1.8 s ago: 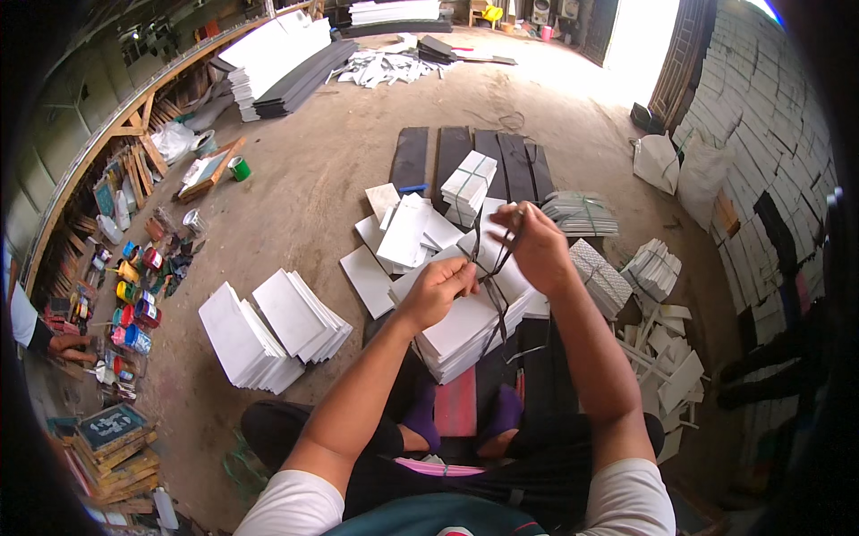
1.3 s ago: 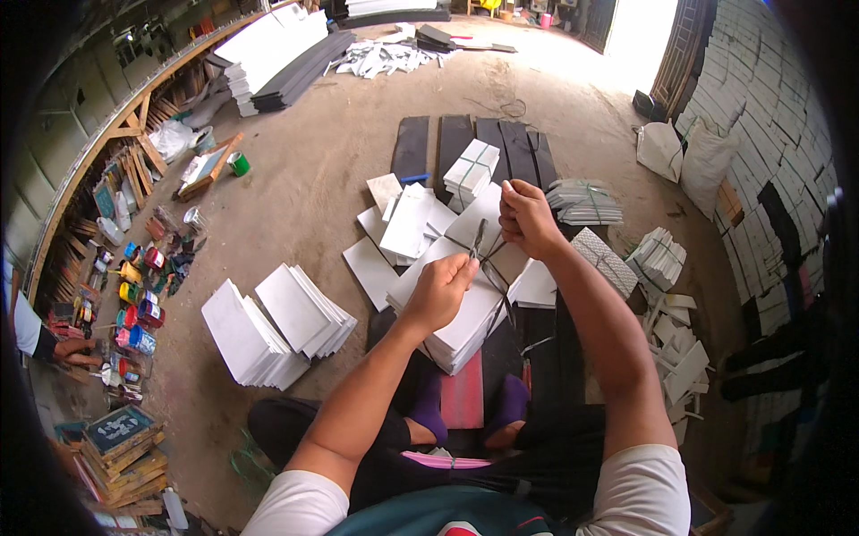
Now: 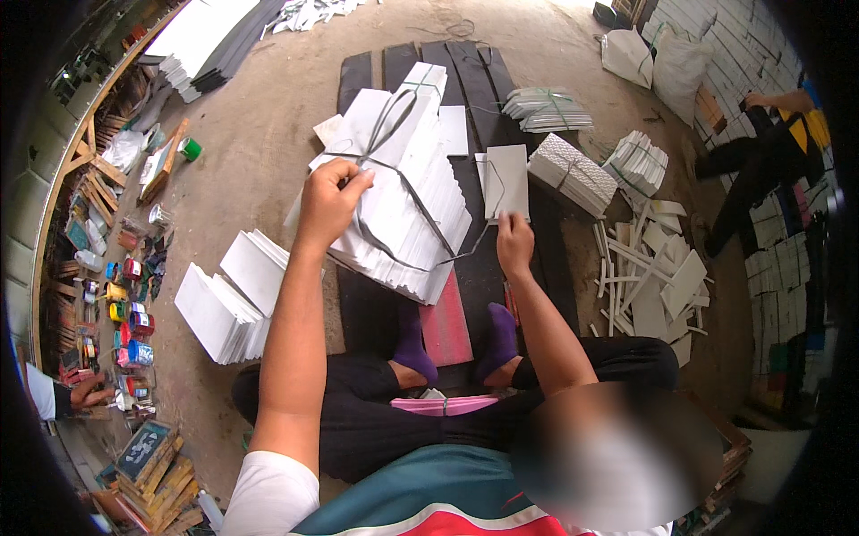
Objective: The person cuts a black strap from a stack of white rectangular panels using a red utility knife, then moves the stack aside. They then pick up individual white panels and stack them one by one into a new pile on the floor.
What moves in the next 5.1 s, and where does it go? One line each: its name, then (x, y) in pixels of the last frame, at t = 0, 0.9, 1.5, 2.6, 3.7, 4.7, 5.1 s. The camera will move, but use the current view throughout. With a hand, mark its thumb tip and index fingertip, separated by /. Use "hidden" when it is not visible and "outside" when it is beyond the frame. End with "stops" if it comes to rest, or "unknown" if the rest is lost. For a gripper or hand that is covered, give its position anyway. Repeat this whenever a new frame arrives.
red utility knife: (509, 299) (509, 299) hidden (497, 253) (474, 176) (447, 186) (444, 176)
left hand: (370, 175)/(361, 187) (394, 180)/(389, 195) (391, 180)/(390, 194) (390, 177)/(390, 193) (387, 175)/(388, 195) (393, 184)/(393, 204) (397, 178)/(397, 197)
right hand: (503, 217)/(506, 219) (505, 295)/(510, 286) (500, 293)/(510, 284) (494, 256)/(501, 249) (480, 201)/(474, 189) (464, 212)/(456, 200) (474, 198)/(468, 208)

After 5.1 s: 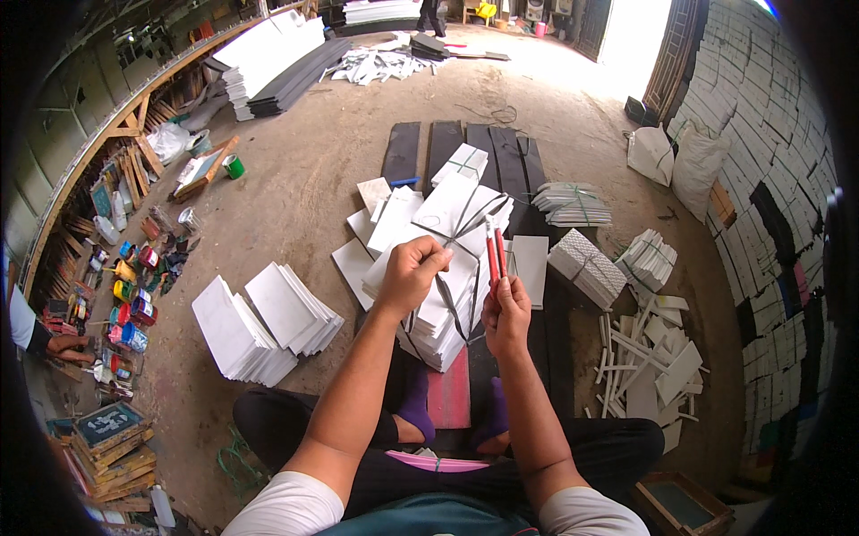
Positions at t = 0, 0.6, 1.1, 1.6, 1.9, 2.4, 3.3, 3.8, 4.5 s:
red utility knife: (495, 257) (481, 268) (485, 270) (494, 266) (485, 272) (453, 273) (478, 295) (504, 287) (457, 214)
black strap piece: (456, 322) (457, 313) (458, 304) (452, 318) (451, 320) (453, 322) (448, 301) (454, 374) (447, 375)
left hand: (448, 251)/(443, 267) (432, 254)/(433, 264) (425, 268)/(415, 277) (420, 267)/(411, 279) (415, 265)/(414, 281) (421, 267)/(418, 281) (446, 279)/(437, 277) (446, 272)/(435, 261) (436, 240)/(424, 244)
right hand: (505, 279)/(498, 287) (493, 293)/(483, 268) (490, 295)/(482, 290) (496, 289)/(489, 292) (487, 295)/(494, 280) (469, 283)/(478, 273) (439, 308)/(453, 281) (480, 286)/(477, 277) (449, 226)/(467, 229)

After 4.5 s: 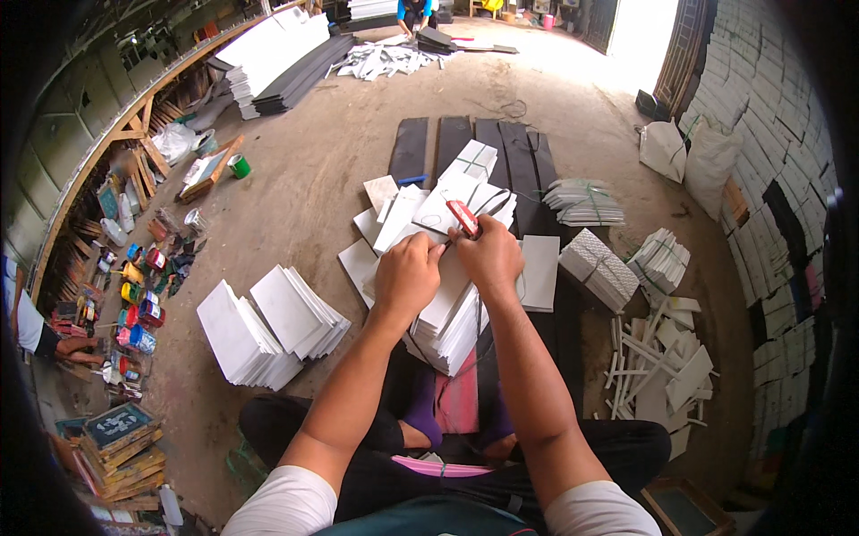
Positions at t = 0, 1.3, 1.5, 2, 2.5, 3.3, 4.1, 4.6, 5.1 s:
tied stack of white panels: (446, 275) (446, 275) (442, 266) (413, 267) (408, 288) (438, 311) (440, 314) (436, 308) (279, 278)
red utility knife: (463, 218) (528, 284) (529, 329) (538, 350) stops
left hand: (440, 246)/(428, 250) (452, 271)/(420, 228) (448, 285)/(415, 233) (386, 241)/(356, 217) (308, 282)/(313, 278) (368, 313)/(364, 317) (405, 321)/(379, 294) (372, 301)/(361, 306) (173, 346)/(165, 302)
right hand: (455, 231)/(474, 234) (520, 286)/(528, 292) (523, 335)/(535, 339) (475, 326)/(477, 333) (488, 304)/(509, 304) (512, 325)/(530, 306) (495, 315)/(519, 291) (512, 313)/(523, 309) (455, 258)/(457, 239)

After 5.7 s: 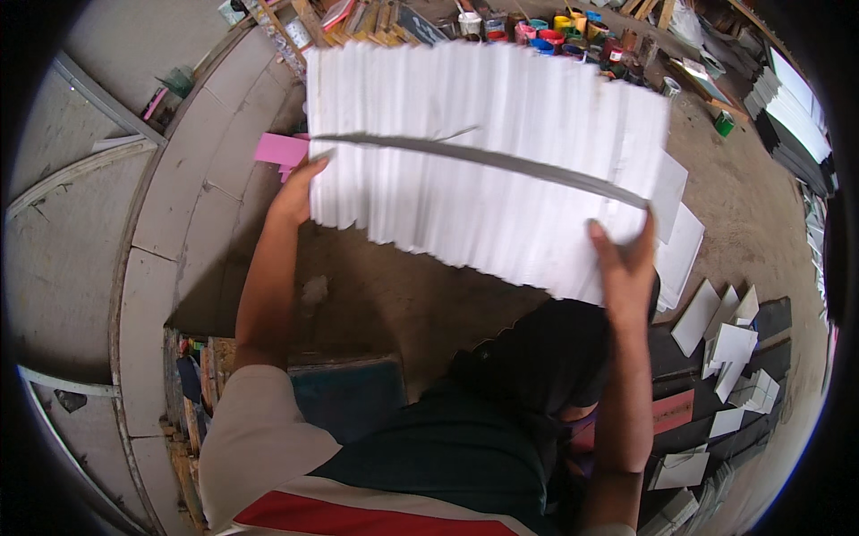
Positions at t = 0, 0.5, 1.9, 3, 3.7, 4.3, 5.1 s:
tied stack of white panels: (483, 163) (355, 238) (444, 331) stops
green plastic twine: (529, 227) (529, 227) (514, 224) (733, 291) (714, 395) (685, 430) (712, 441)
left hand: (325, 161)/(332, 148) (281, 236)/(276, 226) (475, 237)/(476, 226) (701, 220)/(683, 226) (702, 211)/(689, 200) (727, 326)/(716, 308) (705, 425)/(693, 414)
right hand: (595, 224)/(638, 198) (428, 273)/(467, 248) (476, 280)/(487, 276) (773, 435)/(764, 443) (655, 513)/(641, 524) outside (687, 433)/(715, 430)

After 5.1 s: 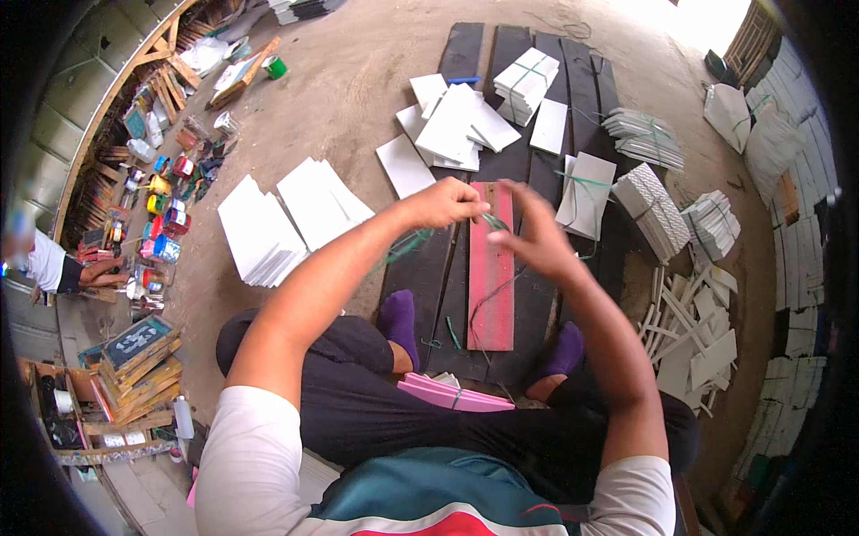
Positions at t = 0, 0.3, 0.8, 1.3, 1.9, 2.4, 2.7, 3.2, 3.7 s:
green plastic twine: (491, 221) (489, 188) (464, 230) (424, 255) (449, 253) (478, 211) (514, 266) (518, 256) (443, 235)
left hand: (490, 208)/(475, 222) (415, 202)/(400, 220) (337, 233)/(337, 240) (410, 203)/(398, 238) (439, 252)/(446, 241) (413, 231)/(411, 225) (309, 194)/(312, 203) (300, 183)/(300, 200) (432, 219)/(436, 187)
right hand: (491, 238)/(507, 185) (589, 177)/(590, 175) (681, 199)/(680, 211) (501, 225)/(519, 181) (459, 235)/(468, 244) (557, 183)/(557, 194) (637, 183)/(627, 189) (550, 200)/(546, 192) (466, 231)/(467, 236)

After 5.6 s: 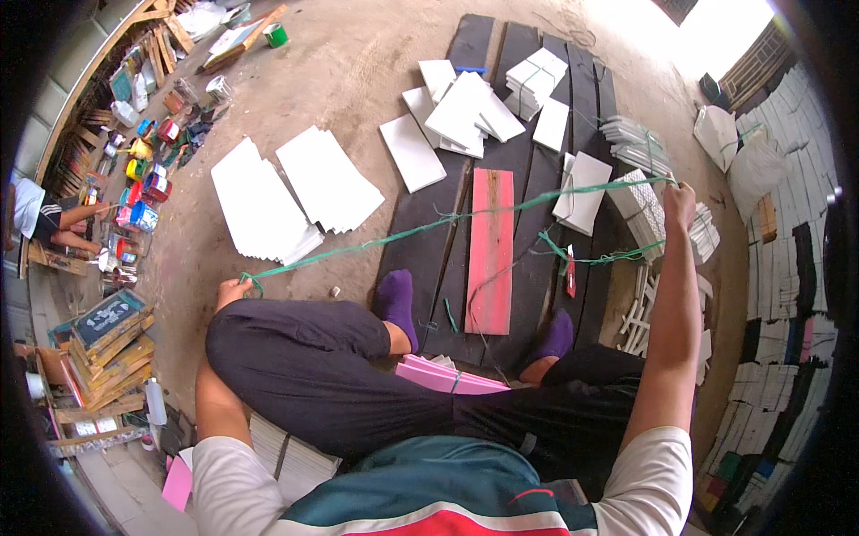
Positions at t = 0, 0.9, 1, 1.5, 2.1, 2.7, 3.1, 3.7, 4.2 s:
black strap piece: (487, 281) (487, 281) (485, 290) (498, 201) (483, 153) (459, 187) (407, 156) (413, 141) (413, 141)
green plastic twine: (450, 220) (446, 260) (444, 260) (464, 262) (464, 262) (464, 262) (427, 256) (417, 231) (340, 202)
left hand: (249, 280)/(247, 290) (350, 238)/(349, 227) (394, 258)/(397, 239) (441, 217)/(434, 230) (340, 153)/(343, 167) (445, 217)/(445, 218) (408, 238)/(399, 248) (408, 180)/(405, 201) (248, 221)/(238, 231)
right hand: (670, 175)/(674, 188) (490, 283)/(484, 273) (485, 289)/(484, 285) (528, 214)/(531, 225) (594, 195)/(592, 203) (449, 191)/(458, 200) (415, 161)/(424, 168) (422, 207)/(420, 187) (443, 183)/(444, 179)

